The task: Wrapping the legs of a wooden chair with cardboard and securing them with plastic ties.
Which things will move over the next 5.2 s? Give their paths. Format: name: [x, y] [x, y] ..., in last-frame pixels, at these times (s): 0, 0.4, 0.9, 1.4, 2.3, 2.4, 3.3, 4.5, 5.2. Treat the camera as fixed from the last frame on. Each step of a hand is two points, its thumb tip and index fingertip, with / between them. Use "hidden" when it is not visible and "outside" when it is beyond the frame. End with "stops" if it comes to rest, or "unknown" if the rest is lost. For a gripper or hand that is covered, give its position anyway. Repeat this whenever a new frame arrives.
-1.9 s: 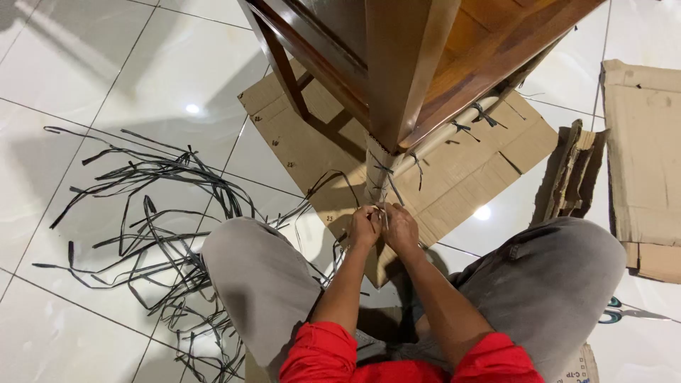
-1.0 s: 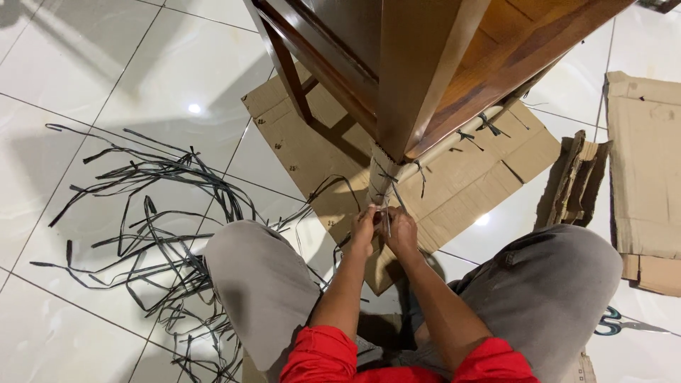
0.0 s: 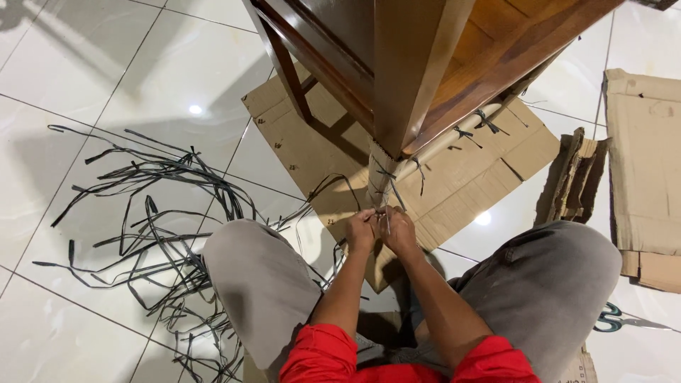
left hand: [374, 218]/[375, 211] [369, 216]/[372, 215] [356, 212]/[353, 219] [360, 214]/[361, 216] [376, 221]/[377, 217] [377, 221]/[379, 216] [365, 208]/[365, 209] [377, 214]/[375, 217] [376, 213]/[375, 213]
right hand: [381, 216]/[380, 214] [387, 217]/[386, 209] [399, 215]/[402, 208] [396, 221]/[405, 212] [377, 208]/[385, 209] [382, 209]/[385, 210] [383, 212]/[385, 208] [381, 211]/[381, 211] [378, 212]/[382, 211]

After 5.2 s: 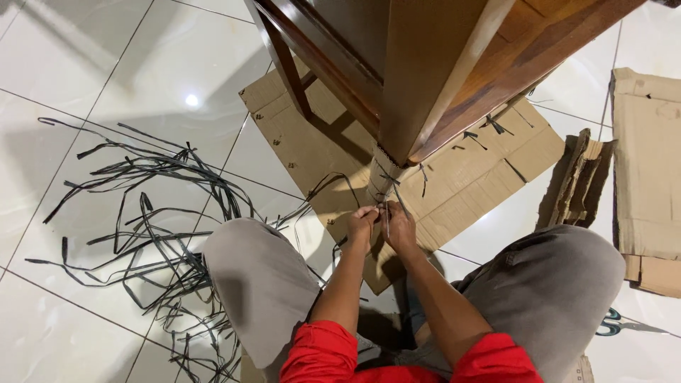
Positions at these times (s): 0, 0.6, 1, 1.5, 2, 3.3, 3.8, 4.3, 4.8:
wooden chair: [424, 66] [424, 66] [424, 66] [424, 66] [424, 66] outside outside outside outside
flat cardboard mat: [404, 173] [404, 173] [404, 173] [404, 173] [404, 173] [404, 173] [404, 173] [404, 173] [393, 161]
black plastic tie: [381, 209] [379, 204] [380, 203] [380, 201] [398, 206] [398, 206] [398, 206] hidden hidden
left hand: [377, 209]/[376, 208] [370, 204]/[366, 218] [372, 197]/[371, 199] [355, 197]/[344, 199] [327, 145]/[332, 143] outside outside outside [273, 38]/outside
right hand: [379, 209]/[384, 207] [384, 212]/[388, 210] [388, 216]/[390, 217] [391, 225]/[392, 225] [470, 161]/[468, 160] [414, 139]/[426, 109] [416, 158]/[427, 139] [465, 134]/[458, 120] [552, 64]/[510, 90]

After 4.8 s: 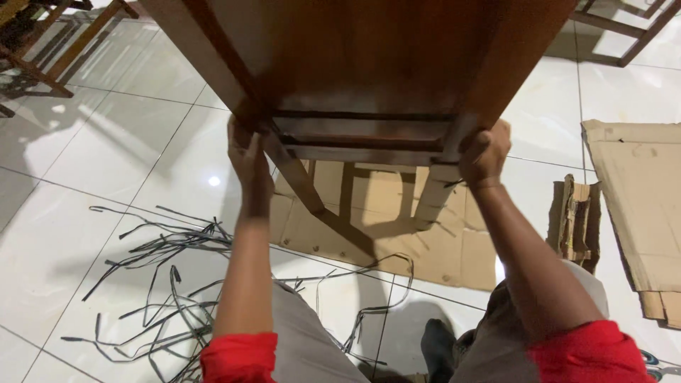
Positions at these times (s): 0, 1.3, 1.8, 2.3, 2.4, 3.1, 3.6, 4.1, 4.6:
wooden chair: [362, 90] [358, 103] [370, 118] [350, 107] stops
flat cardboard mat: [378, 218] [366, 182] stops
long black plastic tie: [394, 259] [394, 259] [394, 259] [405, 280] [396, 287] [366, 301] [380, 306] stops
cardboard strip with yellow print: [570, 220] [570, 220] [570, 220] [570, 220] [570, 220] [570, 220] [570, 220] [570, 220] [548, 224]
left hand: [267, 129]/[244, 104] [336, 204]/[317, 179] [396, 205]/[360, 169] [354, 217]/[349, 213] [355, 220]/[352, 221] [372, 245]/[372, 241] [395, 273]/[396, 266] [389, 270]/[391, 264] [389, 270]/[391, 264]
right hand: [493, 131]/[470, 151] [438, 138]/[468, 119] [468, 102]/[477, 83] [415, 261]/[425, 251] [408, 286]/[414, 268] [375, 297]/[373, 294] [442, 261]/[448, 256] [502, 278]/[499, 283] [493, 275]/[491, 282]

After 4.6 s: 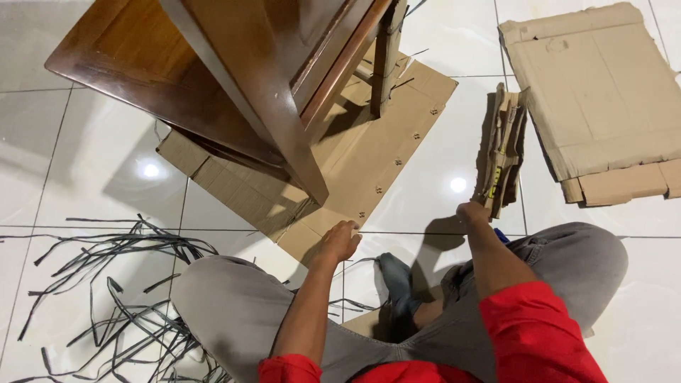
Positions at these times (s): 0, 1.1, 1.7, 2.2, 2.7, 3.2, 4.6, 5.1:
cardboard strip with yellow print: [498, 154] [419, 176] stops
long folded cardboard strip: [511, 147] [499, 138] [491, 136] [421, 157] [345, 204] [305, 223] [303, 192] [304, 187]
left hand: [356, 236]/[357, 228] [356, 235]/[355, 228] [356, 235]/[357, 229] [359, 209]/[360, 204] [360, 207]/[329, 182] [331, 216]/[306, 193] [294, 175]/[305, 169] [296, 182]/[302, 171]
right hand: [462, 209]/[461, 216] [460, 180]/[470, 177] [464, 173]/[475, 176] [402, 217]/[401, 204] [369, 247]/[361, 244] [349, 223]/[345, 201] [309, 193]/[317, 155] [315, 192]/[323, 155]

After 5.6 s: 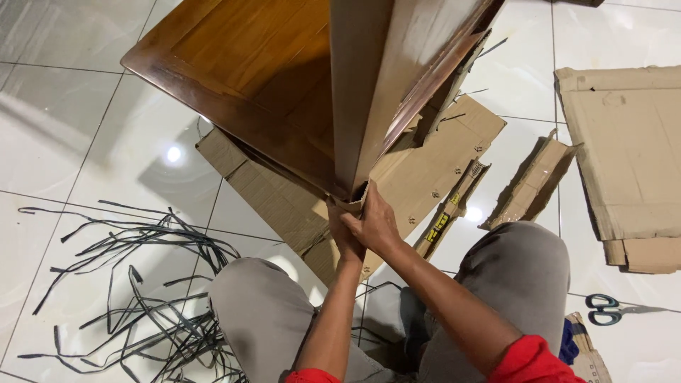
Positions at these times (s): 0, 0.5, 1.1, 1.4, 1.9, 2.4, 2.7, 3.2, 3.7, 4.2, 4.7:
long folded cardboard strip: [351, 206] [349, 201] [348, 201] [348, 201] [349, 201] [348, 204] [348, 209] [332, 202] stops
short black plastic tie: hidden hidden hidden hidden hidden hidden hidden hidden hidden [282, 298] [264, 282]
left hand: [361, 203]/[349, 196] [347, 188]/[350, 185] [352, 204]/[356, 199] [357, 202]/[357, 192] [362, 212]/[351, 194] [361, 212]/[339, 189] [358, 224]/[323, 195] [326, 251]/[310, 236] [295, 287]/[281, 279] [281, 298]/[262, 293] [252, 282]/[245, 284]
right hand: [343, 215]/[359, 177] [336, 209]/[349, 172] [337, 213]/[355, 185] [336, 217]/[350, 191] [335, 216]/[365, 177] [331, 219]/[366, 168] [340, 222]/[380, 174] [344, 270]/[356, 257] [302, 288]/[308, 276] [306, 295]/[307, 282] [289, 282]/[288, 276]

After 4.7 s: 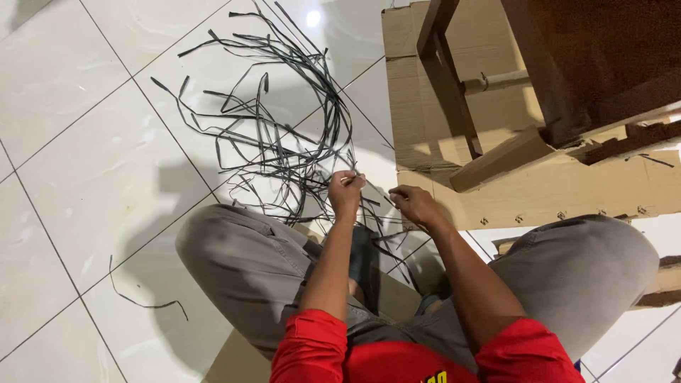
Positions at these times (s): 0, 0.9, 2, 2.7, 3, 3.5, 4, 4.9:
long folded cardboard strip: [502, 160] [502, 160] [502, 160] [514, 162] [520, 159] [529, 167] [519, 168] [516, 171]
short black plastic tie: [370, 185] [380, 238] [439, 175] [547, 184] [553, 164] [544, 174] [506, 170] [504, 165]
left hand: [363, 178]/[355, 175] [344, 187]/[339, 182] [440, 179]/[435, 171] [522, 182]/[507, 139] [536, 172]/[513, 139] [522, 178]/[522, 139] [505, 174]/[519, 144] [515, 141]/[527, 134]
right hand: [393, 200]/[391, 196] [385, 247]/[383, 243] [446, 174]/[441, 172] [578, 190]/[581, 188] [547, 173]/[552, 161] [541, 180]/[557, 153] [514, 167]/[542, 152] [514, 172]/[542, 156]

